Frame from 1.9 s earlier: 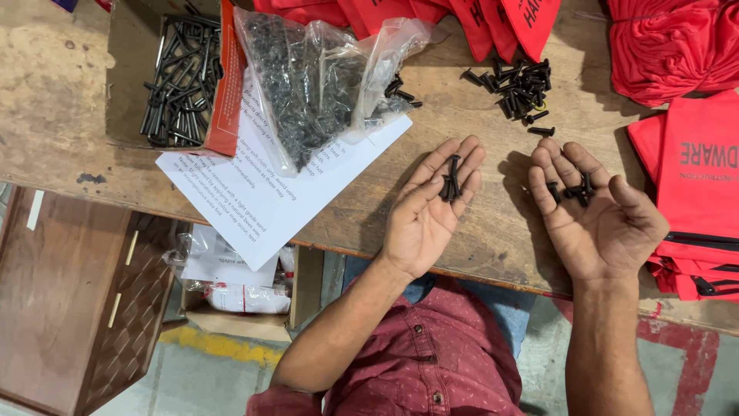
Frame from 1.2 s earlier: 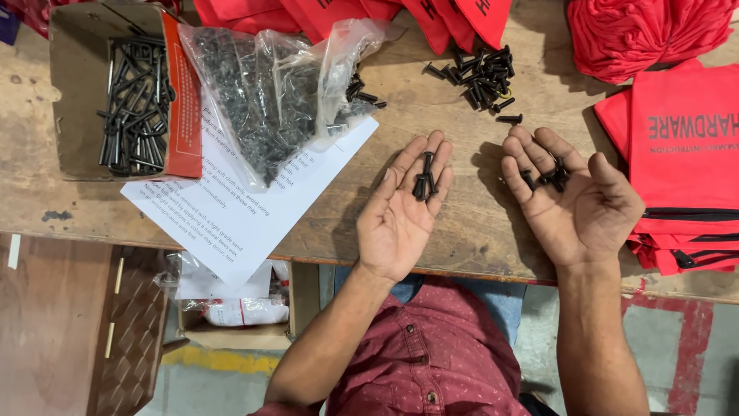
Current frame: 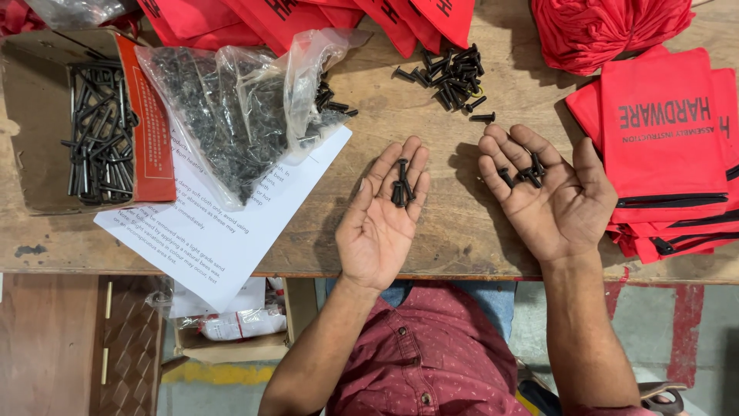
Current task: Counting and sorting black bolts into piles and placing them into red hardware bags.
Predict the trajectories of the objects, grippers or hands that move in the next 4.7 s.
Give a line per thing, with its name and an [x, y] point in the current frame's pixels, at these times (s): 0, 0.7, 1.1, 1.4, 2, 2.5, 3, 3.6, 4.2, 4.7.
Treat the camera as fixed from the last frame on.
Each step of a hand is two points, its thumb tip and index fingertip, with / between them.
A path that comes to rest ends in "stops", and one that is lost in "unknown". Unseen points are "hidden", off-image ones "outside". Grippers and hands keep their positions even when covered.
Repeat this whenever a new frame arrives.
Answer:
small bunch of black bolts: [402, 186] [403, 190] [415, 189] [423, 193] [424, 215] [418, 226] [418, 223] hidden hidden hidden
small bunch of black bolts: [527, 173] [528, 179] [492, 188] [426, 191] [425, 215] [420, 227] [421, 224] hidden hidden hidden
red zippered hardware bag: [664, 131] [664, 131] [664, 131] [664, 131] [639, 128] [478, 165] [457, 176] [433, 183] [413, 182] [405, 165]
left hand: [365, 179]/[398, 142] [364, 185]/[400, 147] [389, 178]/[417, 153] [397, 178]/[421, 162] [403, 194]/[420, 185] [403, 209]/[423, 187] [380, 192]/[417, 180] [366, 184]/[416, 177] [389, 236]/[418, 204] [409, 224]/[404, 195]
right hand: [590, 137]/[516, 129] [581, 145]/[517, 137] [513, 168]/[472, 146] [495, 223]/[472, 179] [639, 180]/[647, 172] [468, 191]/[467, 182] [456, 208]/[448, 212] [449, 215]/[443, 216] [476, 201]/[468, 200] [425, 250]/[428, 197]

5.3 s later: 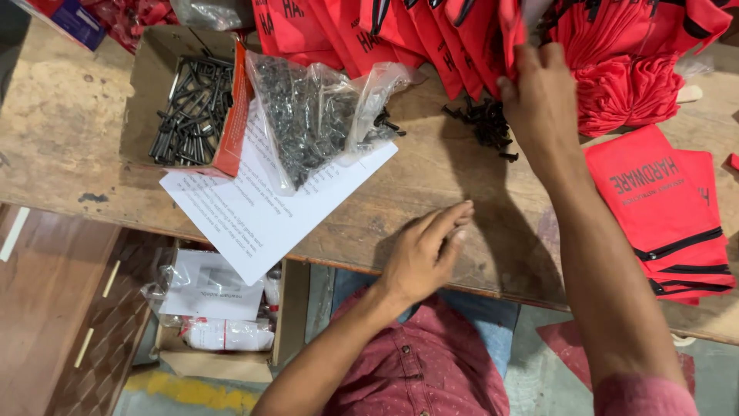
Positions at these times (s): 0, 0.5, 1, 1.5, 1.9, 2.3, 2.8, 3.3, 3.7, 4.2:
handful of black bolts: hidden hidden hidden [473, 109] [470, 119] [474, 133] [469, 135] [473, 123] [485, 157] [484, 162]
few black bolts: hidden [514, 136] [503, 175] [497, 177] [494, 179] [504, 173] [534, 158] [574, 148] [583, 145] [541, 154]
left hand: [468, 236]/[470, 204] [462, 239]/[470, 214] [473, 192]/[486, 172] [467, 139]/[483, 123] [472, 138]/[480, 122] [465, 143]/[479, 130] [461, 138]/[469, 123] [477, 130]/[476, 135] [478, 141]/[502, 141] [467, 132]/[505, 125]
right hand: [517, 81]/[526, 57] [503, 141]/[514, 112] [510, 183]/[507, 167] [510, 184]/[503, 169] [507, 194]/[491, 176] [525, 191]/[512, 163] [543, 162]/[550, 153] [567, 152]/[568, 149] [583, 147]/[580, 138] [540, 158]/[543, 154]

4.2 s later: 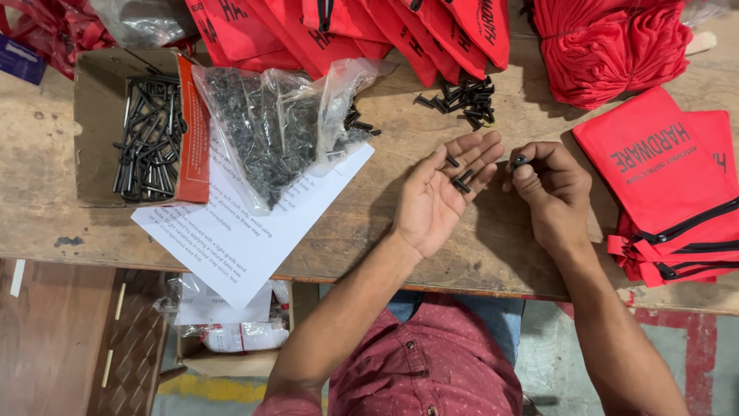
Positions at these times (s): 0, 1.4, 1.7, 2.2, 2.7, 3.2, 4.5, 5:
handful of black bolts: [460, 174] [457, 169] [456, 170] [452, 172] [433, 168] [435, 169] [441, 171] [442, 171]
few black bolts: [520, 162] [465, 181] [464, 182] [459, 182] [443, 177] [444, 179] [446, 184] [445, 186]
left hand: [439, 145]/[479, 134] [407, 141]/[465, 127] [405, 142]/[463, 127] [405, 145]/[458, 128] [393, 149]/[436, 125] [389, 151]/[434, 127] [390, 148]/[446, 122] [391, 148]/[449, 122]
right hand: [519, 166]/[521, 161] [484, 184]/[480, 170] [496, 176]/[500, 159] [504, 170]/[506, 156] [504, 155]/[507, 139] [499, 130]/[503, 125] [503, 189]/[473, 176] [489, 186]/[460, 175]

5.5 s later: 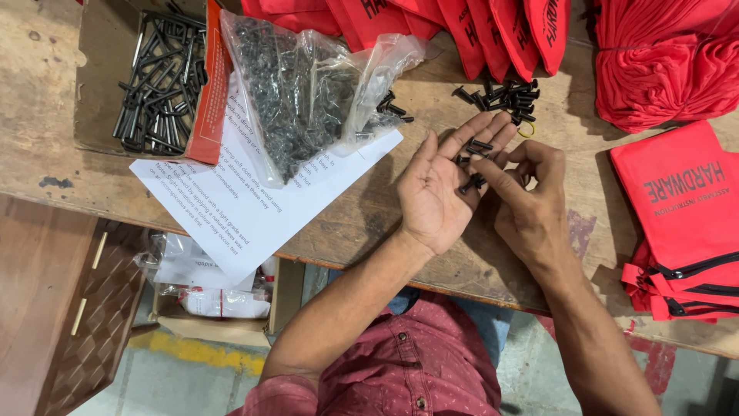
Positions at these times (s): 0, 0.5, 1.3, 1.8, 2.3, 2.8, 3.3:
handful of black bolts: [472, 164] [470, 166] [456, 159] [468, 164] [465, 159] [471, 161] [471, 163]
few black bolts: [472, 183] [474, 179] [462, 171] [470, 177] stops
couple of black bolts: hidden hidden [500, 139] [502, 136] [479, 171] stops
left hand: [428, 129]/[492, 113] [425, 130]/[483, 115] [411, 131]/[461, 111] [421, 133]/[475, 121] [418, 130]/[475, 116] stops
right hand: [510, 191]/[479, 162] [528, 173]/[508, 138] [504, 149]/[506, 132] [501, 146]/[508, 129] [498, 176]/[499, 156] [501, 173]/[500, 149] [527, 184]/[516, 166]

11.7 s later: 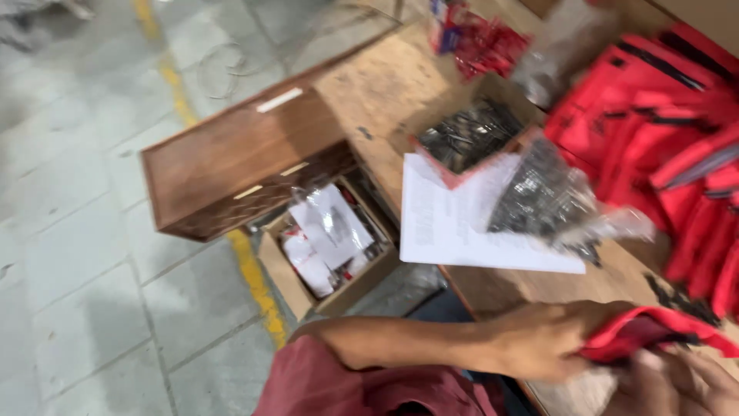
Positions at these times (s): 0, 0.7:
red zippered hardware bag: [658, 333] outside
left hand: [598, 368]/[639, 304] [596, 367]/[623, 356]
right hand: [636, 357]/[660, 358] outside

